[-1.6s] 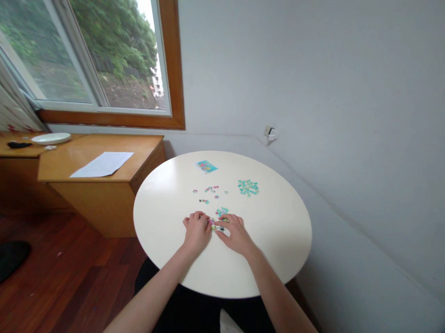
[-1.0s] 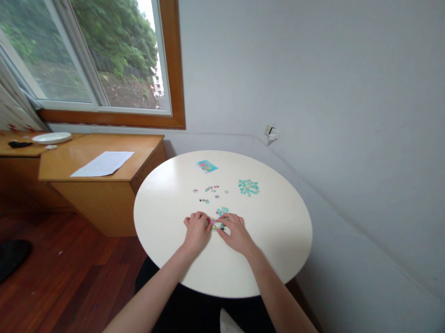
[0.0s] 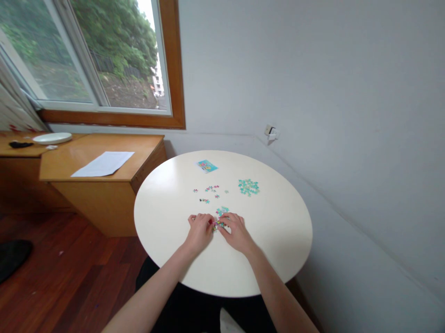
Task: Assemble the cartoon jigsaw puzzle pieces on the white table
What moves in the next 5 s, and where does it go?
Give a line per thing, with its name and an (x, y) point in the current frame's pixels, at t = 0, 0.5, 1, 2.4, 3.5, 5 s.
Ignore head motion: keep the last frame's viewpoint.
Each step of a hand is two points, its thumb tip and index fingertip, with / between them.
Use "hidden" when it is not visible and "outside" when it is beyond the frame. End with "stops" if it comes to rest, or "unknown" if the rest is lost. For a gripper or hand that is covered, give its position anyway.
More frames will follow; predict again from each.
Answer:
partly assembled turquoise puzzle section: (222, 213) (222, 213) (222, 213) (222, 213) (223, 213) (233, 211)
right hand: (219, 227)/(216, 223) (220, 226)/(217, 226) (220, 225)/(218, 226) (224, 221)/(223, 226) (221, 226)/(219, 228) (222, 226)/(221, 231)

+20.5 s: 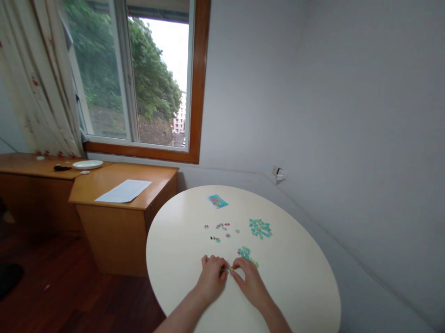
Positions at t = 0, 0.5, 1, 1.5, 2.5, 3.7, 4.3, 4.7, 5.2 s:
small colorful jigsaw piece: (231, 270) (231, 271) (231, 270) (231, 270) (231, 270) (231, 269) (231, 270) (233, 269) (236, 263)
left hand: (223, 272)/(228, 271) (222, 270)/(228, 271) (222, 268)/(229, 270) (223, 267)/(228, 270) (223, 267)/(228, 271) (222, 266)/(227, 268) (222, 264)/(226, 267) (222, 262)/(225, 264) (221, 260)/(226, 260)
right hand: (233, 270)/(233, 271) (233, 269)/(233, 271) (234, 270)/(233, 271) (234, 270)/(233, 272) (233, 271)/(233, 272) (233, 270)/(233, 272) (233, 269)/(233, 272) (234, 267)/(234, 271) (237, 261)/(237, 266)

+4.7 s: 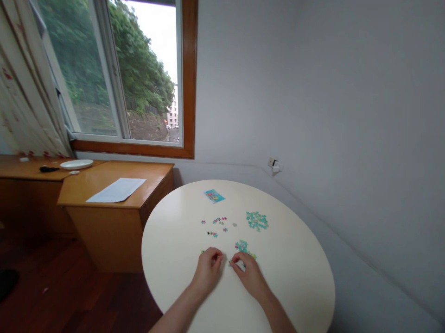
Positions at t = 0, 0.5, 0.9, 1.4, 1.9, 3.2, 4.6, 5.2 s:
small colorful jigsaw piece: (231, 263) (234, 256) (238, 252) hidden hidden hidden hidden hidden
right hand: (232, 261)/(233, 265) (235, 255)/(235, 260) (238, 251)/(239, 255) (245, 250)/(244, 246) stops

